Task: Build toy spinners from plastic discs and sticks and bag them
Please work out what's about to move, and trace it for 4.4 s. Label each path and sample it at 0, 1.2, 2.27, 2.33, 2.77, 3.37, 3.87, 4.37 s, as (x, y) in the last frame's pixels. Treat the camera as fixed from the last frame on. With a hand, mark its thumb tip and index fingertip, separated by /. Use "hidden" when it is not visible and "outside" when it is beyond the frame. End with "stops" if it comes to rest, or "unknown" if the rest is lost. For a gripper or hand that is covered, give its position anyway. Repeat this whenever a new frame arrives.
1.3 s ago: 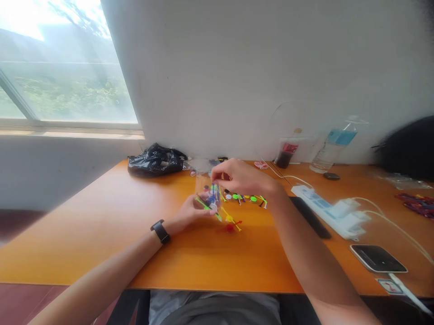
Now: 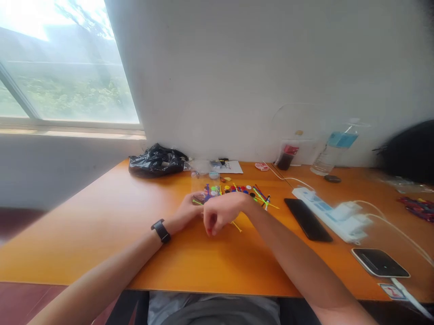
clear bag of toy spinners: (202, 194) (209, 199) (211, 203) (211, 203) (211, 203) (210, 201) (211, 202) (200, 192)
red toy spinner: hidden (220, 184) (221, 200) (220, 203) (219, 205) (218, 204) (219, 205) (203, 194)
left hand: (215, 208)/(211, 203) (220, 212)/(216, 209) (221, 217)/(219, 212) (222, 217)/(220, 212) (220, 212)/(221, 208) (219, 210)/(219, 208) (220, 211)/(217, 208) (211, 195)/(208, 195)
right hand: (215, 235)/(212, 236) (219, 172)/(216, 174) (224, 187)/(219, 191) (223, 187)/(218, 190) unknown

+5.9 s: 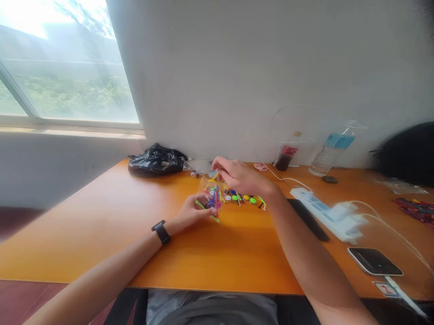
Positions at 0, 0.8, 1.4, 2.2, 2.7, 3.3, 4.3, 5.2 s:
clear bag of toy spinners: (210, 200) (210, 199) (217, 217) (218, 225) (217, 227) (216, 230) (219, 230) (215, 228)
red toy spinner: (217, 204) (218, 203) (222, 224) (224, 233) (223, 235) (226, 233) (229, 232) (226, 231)
blue toy spinner: (212, 200) (215, 209) (217, 215) (220, 224) (220, 225) (220, 229) (221, 227) (218, 226)
left hand: (220, 211)/(217, 209) (220, 209)/(219, 205) (218, 205)/(221, 213) (211, 199)/(212, 197) (210, 199)/(212, 200) (214, 202)/(211, 195) (216, 206)/(215, 202) (217, 206)/(217, 203)
right hand: (222, 172)/(214, 172) (216, 186)/(219, 181) (226, 201)/(225, 194) (230, 199)/(229, 202) (232, 200)/(229, 205) (223, 204)/(223, 204) (225, 202)/(222, 201) (221, 205)/(219, 208)

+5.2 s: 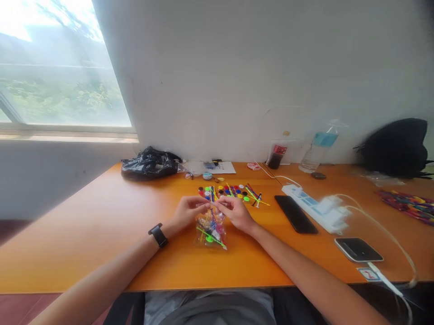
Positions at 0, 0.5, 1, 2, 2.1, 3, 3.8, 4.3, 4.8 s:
clear bag of toy spinners: (211, 227) (214, 219) (212, 227) (216, 227) (220, 222) hidden (247, 167) stops
red toy spinner: (220, 229) (221, 219) (221, 226) (225, 228) (229, 223) hidden hidden hidden hidden
blue toy spinner: (213, 225) (214, 216) (214, 224) (217, 225) (221, 220) hidden hidden hidden hidden
left hand: (211, 206)/(211, 203) (206, 203)/(207, 202) (212, 209)/(212, 207) (210, 207)/(203, 215) (204, 197)/(202, 213) (207, 201)/(208, 217) (210, 208)/(208, 222) stops
right hand: (215, 204)/(214, 208) (223, 202)/(217, 200) (213, 209)/(214, 215) (223, 211)/(216, 211) (226, 205)/(220, 205) unknown

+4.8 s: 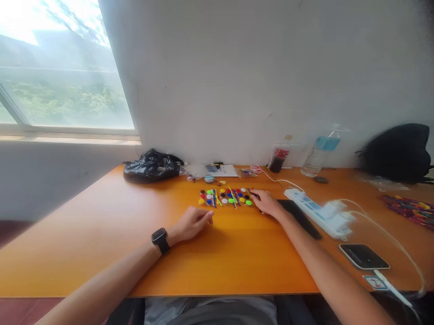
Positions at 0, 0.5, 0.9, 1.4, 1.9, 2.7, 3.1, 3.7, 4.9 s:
left hand: (213, 213)/(210, 226) (214, 213)/(210, 228) (215, 214)/(209, 228) (215, 214)/(209, 229) (215, 214)/(208, 229) (215, 214)/(208, 229) (215, 214)/(209, 228) (212, 215)/(214, 214) (195, 190)/(198, 186)
right hand: (253, 194)/(248, 192) (254, 202)/(256, 196) (253, 197)/(252, 196) (250, 206)/(241, 190) (248, 204)/(244, 188) (249, 196)/(247, 189) (247, 191)/(249, 186) (246, 190)/(250, 184) (248, 189)/(248, 182)

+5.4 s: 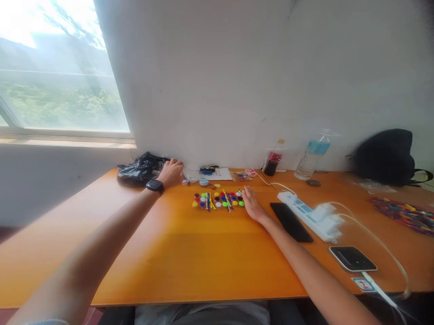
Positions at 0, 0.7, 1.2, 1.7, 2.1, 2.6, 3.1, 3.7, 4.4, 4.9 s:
empty clear plastic bag: (189, 173) (213, 197) (211, 212) (215, 244) (208, 241) (207, 247) (162, 224) (147, 216) stops
yellow plastic disc: (195, 204) (195, 204) (195, 204) (195, 204) (195, 204) (195, 204) (195, 204) (195, 204) (202, 218) (214, 234)
left hand: (183, 173)/(185, 173) (198, 189)/(197, 183) (194, 210)/(193, 201) (210, 255)/(219, 230) (202, 258)/(209, 233) (200, 252)/(206, 228) (162, 236)/(159, 216) (177, 211)/(174, 196) (206, 224)/(205, 222) (215, 242)/(215, 235)
right hand: (242, 191)/(243, 185) (234, 200)/(224, 187) (227, 215)/(230, 212) (216, 261)/(215, 239) (219, 263)/(212, 234) (218, 273)/(208, 241) (228, 267)/(217, 240) (221, 244)/(219, 235) (213, 210)/(212, 209) (213, 210)/(214, 212)

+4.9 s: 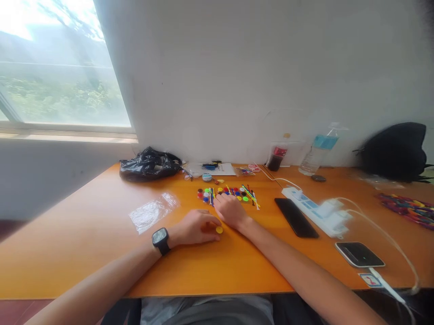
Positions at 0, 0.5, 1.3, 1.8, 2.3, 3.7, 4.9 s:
left hand: (220, 237)/(220, 230) (220, 238)/(219, 228) (220, 239)/(219, 229) (221, 239)/(219, 231) (221, 240)/(220, 231) (221, 233)/(219, 231) (213, 217)/(215, 220)
right hand: (217, 206)/(217, 207) (217, 205)/(218, 207) (216, 204)/(218, 206) (215, 203)/(218, 205) (216, 203)/(218, 205) (220, 196)/(221, 200) (228, 210)/(227, 217)

